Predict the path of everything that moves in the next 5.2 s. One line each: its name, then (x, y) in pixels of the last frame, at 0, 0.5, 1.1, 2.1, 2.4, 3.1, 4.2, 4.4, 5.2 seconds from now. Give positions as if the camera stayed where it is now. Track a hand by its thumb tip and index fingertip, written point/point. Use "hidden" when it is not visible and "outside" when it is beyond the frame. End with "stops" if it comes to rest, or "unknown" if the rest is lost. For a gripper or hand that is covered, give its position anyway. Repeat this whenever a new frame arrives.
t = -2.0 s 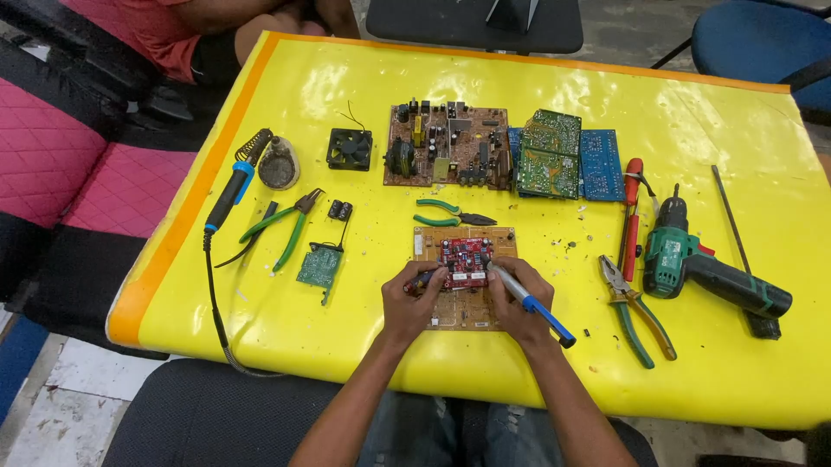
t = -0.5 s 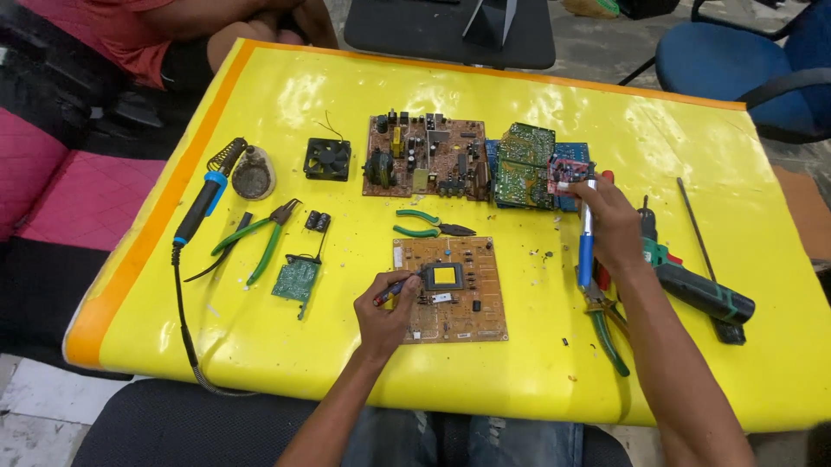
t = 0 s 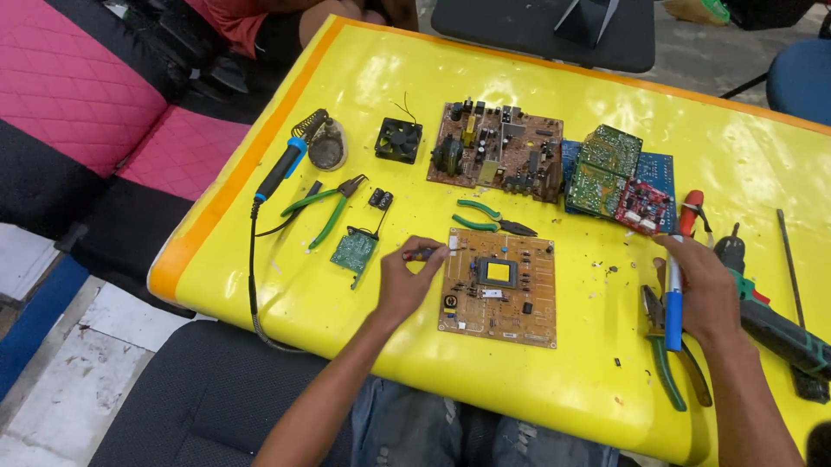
blue and silver desoldering pump: (674, 293) (683, 311) (613, 318) (621, 319) stops
small dark-handled screwdriver: (419, 254) (376, 247) (374, 235) stops
red utility knife: (687, 283) (687, 283) (687, 283) (687, 283) (687, 283) (691, 274) (739, 290) (724, 288) (678, 301)
small green-handled cutters: (497, 221) (497, 221) (497, 221) (497, 221) (497, 221) (497, 221) (490, 214) (480, 209) (432, 252)
left hand: (445, 251)/(444, 248) (388, 249)/(390, 227) (388, 263)/(377, 231) (408, 268)/(402, 238) (420, 282)/(414, 253) (426, 282)/(416, 263) (477, 226)/(474, 197) (464, 232)/(466, 196) (435, 261)/(417, 227)
right hand: (658, 265)/(661, 237) (686, 290)/(669, 257) (633, 295)/(598, 279) (676, 332)/(688, 322) (658, 314)/(680, 332) (679, 298)/(695, 312) (765, 300)/(779, 310) (720, 293)/(753, 305) (662, 296)/(679, 287)

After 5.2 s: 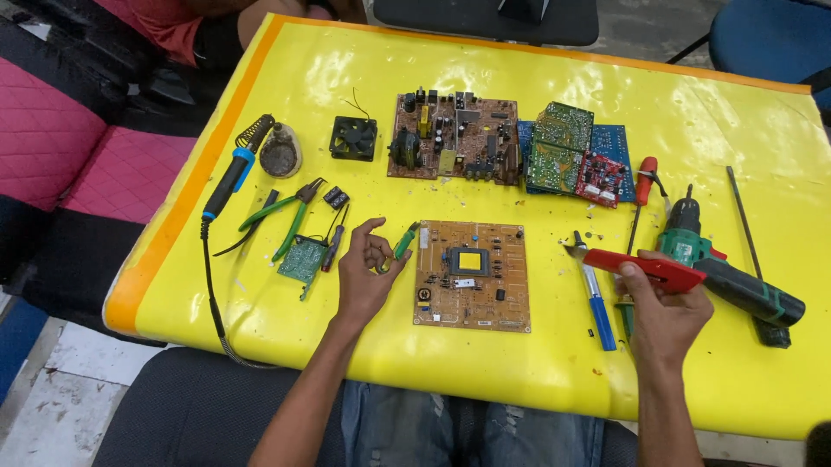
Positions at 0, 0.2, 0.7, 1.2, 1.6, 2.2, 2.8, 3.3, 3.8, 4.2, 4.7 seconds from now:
red utility knife: (639, 267) (607, 268) (554, 263) (533, 266) (540, 278) (523, 291) (506, 314) (506, 307) (541, 278) (530, 282) (537, 273)
small green-handled cutters: (401, 245) (391, 232) (386, 248) (412, 248) (412, 248) (412, 261) (409, 271) (411, 257) (421, 253) stops
tan circuit board with yellow square transformer: (471, 274) (471, 274) (471, 274) (471, 274) (471, 274) (471, 274) (470, 269) (474, 257) stops
left hand: (406, 254)/(383, 222) (396, 235)/(397, 220) (361, 227)/(377, 235) (425, 233)/(422, 231) (407, 226)/(424, 234) (399, 247)/(422, 245) (394, 258)/(417, 259) (398, 243)/(420, 245) (417, 243)/(431, 240) stops
right hand: (627, 263)/(642, 252) (595, 253)/(608, 253) (557, 266)/(549, 250) (519, 267)/(525, 242) (515, 271)/(517, 253) (505, 282)/(507, 256) (478, 314)/(485, 289) (475, 310)/(487, 273) (518, 264)/(520, 249) (508, 262)/(509, 249) (509, 260)/(512, 243)

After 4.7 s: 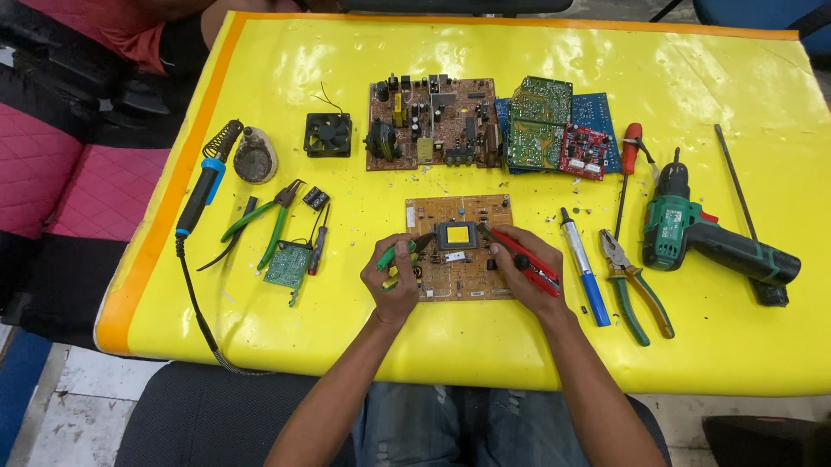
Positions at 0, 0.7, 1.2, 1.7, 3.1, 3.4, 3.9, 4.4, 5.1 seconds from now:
red utility knife: (523, 259) (518, 269) (523, 276) (529, 277) (525, 274) (524, 273) (527, 271) stops
right hand: (495, 248)/(496, 231) (492, 251)/(494, 237) (501, 252)/(500, 239) (505, 251)/(504, 242) (501, 251)/(499, 240) (499, 251)/(497, 239) (504, 246)/(504, 237) (510, 248)/(508, 241) (512, 247)/(512, 237)

